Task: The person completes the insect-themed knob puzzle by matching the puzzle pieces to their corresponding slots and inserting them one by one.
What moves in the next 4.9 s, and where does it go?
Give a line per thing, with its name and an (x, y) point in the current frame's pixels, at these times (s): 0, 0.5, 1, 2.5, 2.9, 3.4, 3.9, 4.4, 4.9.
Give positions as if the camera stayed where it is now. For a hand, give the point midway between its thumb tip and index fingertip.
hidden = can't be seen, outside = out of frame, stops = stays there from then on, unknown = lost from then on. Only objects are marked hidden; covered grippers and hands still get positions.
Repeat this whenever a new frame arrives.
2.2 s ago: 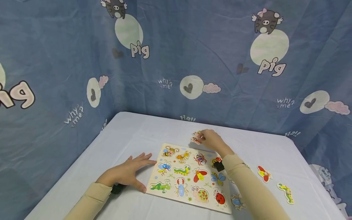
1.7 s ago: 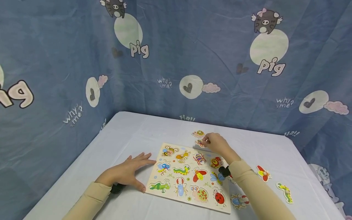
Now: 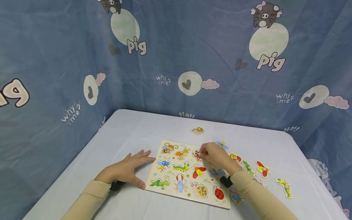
right hand: (195, 155) (195, 155) (196, 152) (226, 155) (229, 158) (229, 160) (229, 160) (230, 158) (227, 157)

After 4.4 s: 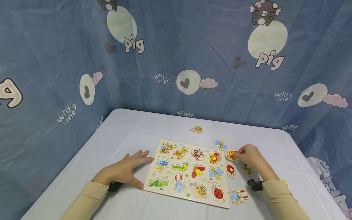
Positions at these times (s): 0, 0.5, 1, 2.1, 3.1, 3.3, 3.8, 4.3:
red and yellow butterfly puzzle piece: (232, 155) (229, 156) (222, 157) (214, 157) stops
right hand: (229, 157) (226, 156) (218, 158) (210, 158) (223, 160) (229, 159) (244, 165) (255, 174)

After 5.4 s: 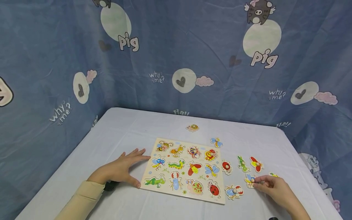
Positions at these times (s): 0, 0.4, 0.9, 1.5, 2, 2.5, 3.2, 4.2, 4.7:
blue insect puzzle piece with yellow legs: (251, 181) (251, 181) (251, 181) (250, 181) (251, 175) (236, 165) (215, 153) (186, 150) (175, 153)
right hand: (247, 182) (247, 181) (245, 180) (245, 181) (244, 176) (231, 165) (209, 154) (182, 150) (171, 152)

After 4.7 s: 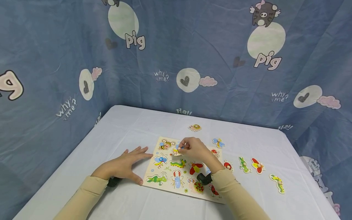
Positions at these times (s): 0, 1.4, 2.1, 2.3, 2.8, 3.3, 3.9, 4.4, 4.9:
blue insect puzzle piece with yellow legs: (178, 150) (161, 159) stops
right hand: (174, 150) (157, 157) (158, 158) (157, 158) (156, 159) (155, 160) (155, 160) (161, 157) (174, 151)

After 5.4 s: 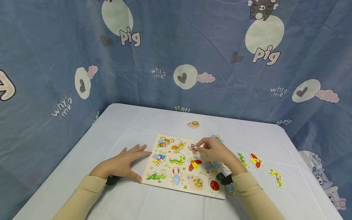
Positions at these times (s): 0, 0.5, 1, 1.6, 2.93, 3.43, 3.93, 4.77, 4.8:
right hand: (191, 148) (214, 152) (238, 160) (258, 168) (269, 174) stops

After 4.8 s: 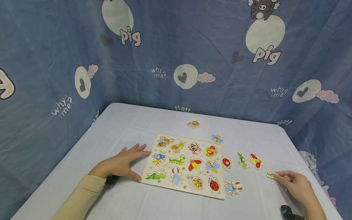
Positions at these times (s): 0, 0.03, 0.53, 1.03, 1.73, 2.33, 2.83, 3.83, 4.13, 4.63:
green caterpillar puzzle piece: (274, 175) (275, 175) (274, 176) (272, 175) (259, 163) (242, 156) (228, 153) (201, 153) (194, 155) (185, 157)
right hand: (270, 173) (270, 174) (269, 174) (267, 172) (253, 163) (237, 155) (223, 152) (196, 153) (189, 153) (180, 156)

